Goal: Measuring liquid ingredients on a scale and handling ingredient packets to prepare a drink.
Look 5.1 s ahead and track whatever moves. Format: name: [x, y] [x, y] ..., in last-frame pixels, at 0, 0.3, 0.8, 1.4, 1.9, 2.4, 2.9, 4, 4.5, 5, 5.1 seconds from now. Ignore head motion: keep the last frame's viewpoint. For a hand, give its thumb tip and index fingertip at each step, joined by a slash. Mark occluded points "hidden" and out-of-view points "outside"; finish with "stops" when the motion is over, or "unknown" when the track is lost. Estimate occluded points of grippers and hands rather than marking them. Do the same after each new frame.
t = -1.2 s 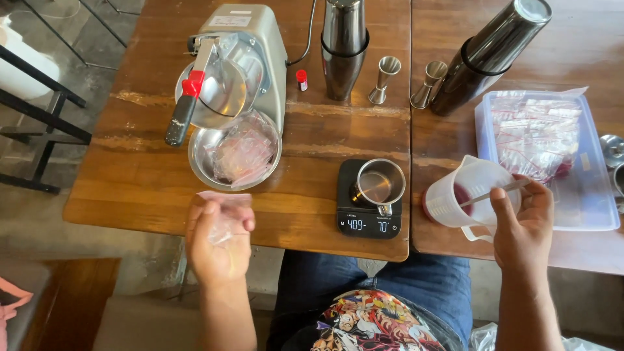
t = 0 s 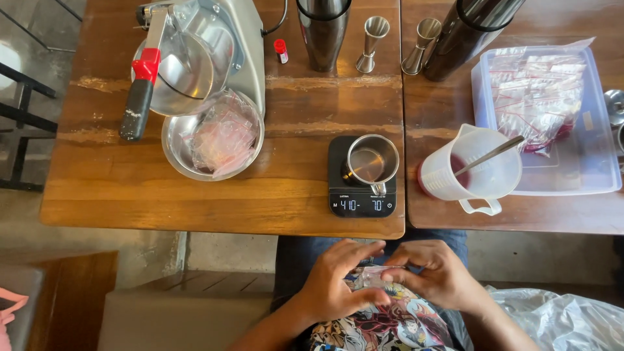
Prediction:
small clear zip bag: [373, 280] [381, 255] [377, 244] [375, 251] [372, 238] [326, 176] [323, 174] [321, 173] [318, 174] [306, 172] [301, 170]
small steel cup with handle: [371, 162] [371, 162] [371, 162] [371, 162] [371, 162] [370, 155] [350, 153] [337, 152] [330, 154] [367, 149] [374, 156]
left hand: [384, 296]/[385, 251] [377, 260]/[382, 250] [390, 256]/[373, 244] [368, 271]/[367, 235] [364, 243]/[364, 233] [322, 181]/[319, 169] [323, 179]/[320, 171] [321, 180]/[316, 170] [319, 180]/[314, 171] [301, 177]/[301, 168] [295, 176]/[295, 167]
right hand: [384, 279]/[387, 274] [379, 262]/[385, 250] [392, 253]/[391, 239] [388, 259]/[389, 252] [390, 254]/[392, 229] [378, 186]/[381, 185] [376, 181]/[379, 183] [362, 190]/[362, 188] [354, 191]/[355, 188] [390, 180]/[384, 186] [395, 187]/[386, 193]

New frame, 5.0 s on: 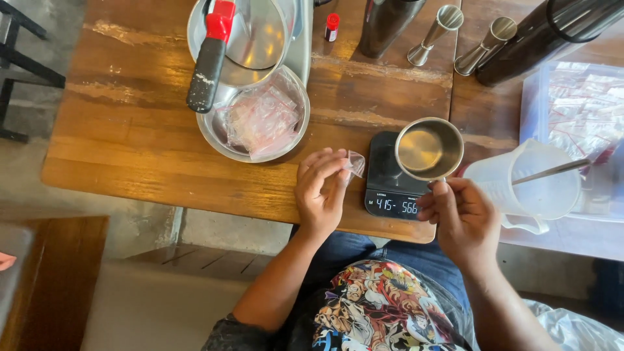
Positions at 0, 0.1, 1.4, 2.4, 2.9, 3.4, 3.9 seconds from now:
small clear zip bag: [353, 166] [346, 163] [420, 247] [424, 259] [429, 277] [427, 268] [422, 255]
small steel cup with handle: [428, 150] [431, 158] [425, 169] stops
left hand: [346, 170]/[348, 161] [338, 167]/[341, 159] [397, 238]/[416, 212] [431, 260]/[431, 253] [438, 276]/[434, 275] [420, 257]/[421, 262] [421, 245]/[427, 235]
right hand: [440, 185]/[430, 190] [441, 192]/[430, 197] [427, 250]/[429, 229] [437, 263]/[439, 259] [445, 282]/[447, 277] [438, 265]/[441, 270] [428, 259]/[421, 247]

